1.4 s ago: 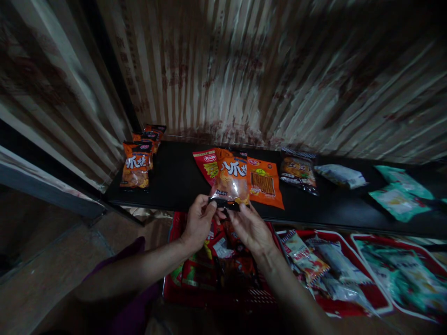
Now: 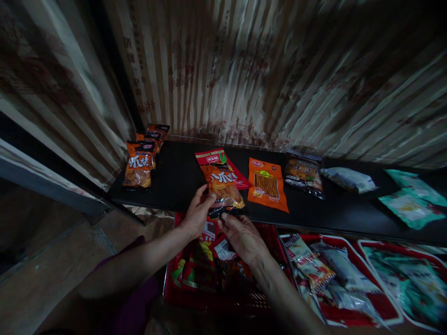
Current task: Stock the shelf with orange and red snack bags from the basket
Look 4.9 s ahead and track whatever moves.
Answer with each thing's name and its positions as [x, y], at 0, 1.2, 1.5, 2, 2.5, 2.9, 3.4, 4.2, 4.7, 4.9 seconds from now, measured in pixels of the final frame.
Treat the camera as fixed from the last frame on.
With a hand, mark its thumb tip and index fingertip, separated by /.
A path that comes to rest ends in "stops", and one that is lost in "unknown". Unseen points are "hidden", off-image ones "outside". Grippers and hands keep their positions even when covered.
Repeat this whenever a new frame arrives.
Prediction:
orange snack bag with black ends: [224, 190] [214, 196] [212, 195] [208, 192] [207, 193] [207, 194] [206, 199] [202, 198] [204, 200] [207, 196]
left hand: [216, 192]/[210, 184] [209, 183]/[205, 179] [206, 184]/[203, 180] [202, 183]/[199, 179] [199, 182]/[197, 181] [195, 178]/[189, 174] [194, 173]/[193, 173] [191, 169]/[189, 177] [191, 169]/[189, 173] [190, 170]/[189, 170]
right hand: [223, 213]/[229, 213] [210, 224]/[215, 221] [209, 226]/[213, 219] [217, 218]/[221, 218] [224, 218]/[230, 217] [222, 217]/[227, 216] [223, 221]/[228, 219] [221, 221]/[225, 220] [220, 223]/[226, 221] [221, 221]/[228, 217]

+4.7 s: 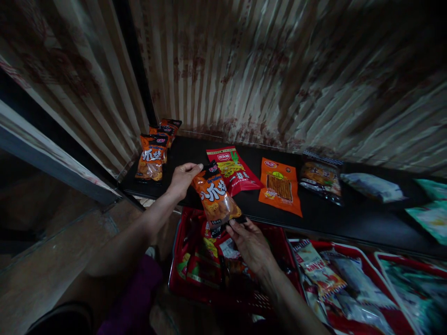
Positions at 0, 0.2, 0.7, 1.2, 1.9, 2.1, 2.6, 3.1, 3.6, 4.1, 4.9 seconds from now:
orange snack bag with black ends: [216, 197] [220, 194] [219, 193] [223, 192] [228, 188] [223, 190] [212, 194] [215, 194] [215, 196] [216, 196] [225, 192]
left hand: [204, 166]/[201, 170] [203, 166]/[202, 167] [202, 167]/[199, 165] [207, 171]/[200, 162] [214, 174]/[210, 168] [212, 172]/[213, 169] [205, 172]/[204, 171] [205, 174]/[209, 173] [205, 169]/[204, 167] [206, 171]/[204, 165] [205, 166]/[207, 169]
right hand: [232, 221]/[238, 220] [233, 220]/[239, 217] [231, 218]/[238, 215] [232, 215]/[239, 211] [237, 214]/[241, 210] [237, 221]/[231, 215] [223, 226]/[217, 217] [236, 216]/[236, 212] [230, 218]/[234, 212] [231, 216]/[233, 214] [238, 215]/[243, 216]

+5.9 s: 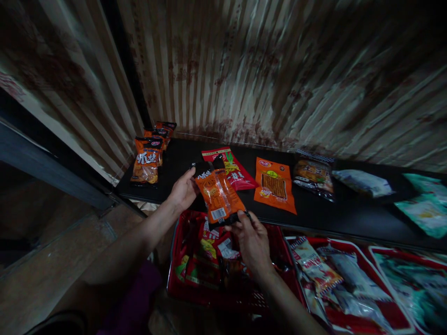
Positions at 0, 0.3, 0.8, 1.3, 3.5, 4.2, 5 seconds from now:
left hand: [196, 168]/[203, 169] [202, 170]/[208, 171] [199, 170]/[204, 170] [203, 170]/[214, 169] [203, 167]/[200, 174] [196, 170]/[196, 168] [202, 169]/[200, 170]
right hand: [239, 212]/[242, 216] [239, 209]/[241, 214] [237, 217]/[235, 199] [238, 218]/[239, 199] [233, 216]/[238, 223] stops

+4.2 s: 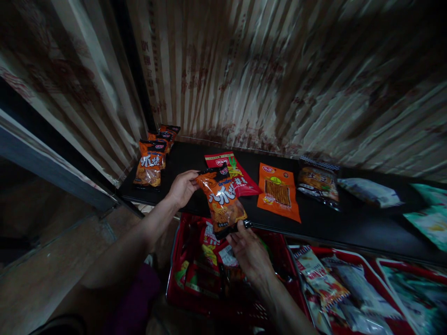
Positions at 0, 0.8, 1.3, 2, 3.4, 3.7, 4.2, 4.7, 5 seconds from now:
orange snack bag with black ends: [223, 200] [222, 198] [223, 195] [213, 188] [204, 180] [205, 172] [192, 139] [188, 142] [187, 141]
left hand: [200, 175]/[199, 173] [206, 173]/[204, 175] [218, 187]/[218, 180] [208, 182]/[208, 180] [198, 194]/[192, 176] [196, 184]/[189, 167] [185, 149]/[179, 136] [188, 155]/[180, 139] [186, 153]/[180, 141]
right hand: [236, 221]/[244, 230] [234, 219]/[243, 230] [236, 221]/[242, 227] [225, 216]/[231, 213] [201, 204]/[212, 189] [200, 193]/[211, 180] [191, 156]/[197, 146] [188, 155]/[191, 146] [189, 155]/[192, 147]

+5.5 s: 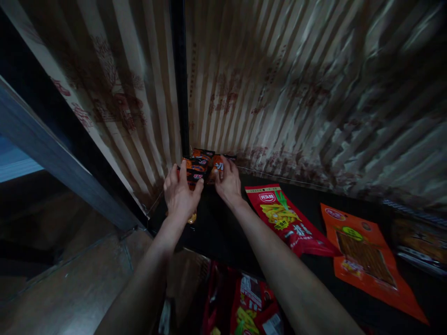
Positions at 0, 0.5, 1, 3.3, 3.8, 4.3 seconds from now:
left hand: [201, 179]/[185, 161] [199, 166]/[188, 158] [192, 163]/[190, 161] [188, 190]/[179, 172] [188, 189]/[177, 172] [186, 189]/[178, 176]
right hand: [217, 170]/[221, 156] [203, 153]/[203, 155] [203, 156]/[200, 160] unknown

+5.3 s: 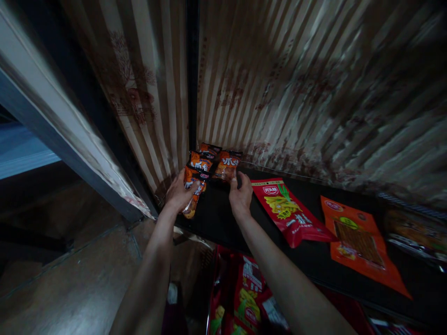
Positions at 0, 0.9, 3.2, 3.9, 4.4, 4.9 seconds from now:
orange snack bag with black ends: hidden hidden hidden [336, 265] [323, 290] [301, 240]
left hand: [198, 180]/[189, 168] [227, 191]/[225, 176] unknown
right hand: [234, 179]/[237, 171] [232, 172]/[240, 166] outside/[388, 329] [355, 277]/[333, 245] [340, 289]/[311, 255] [326, 289]/[316, 269]

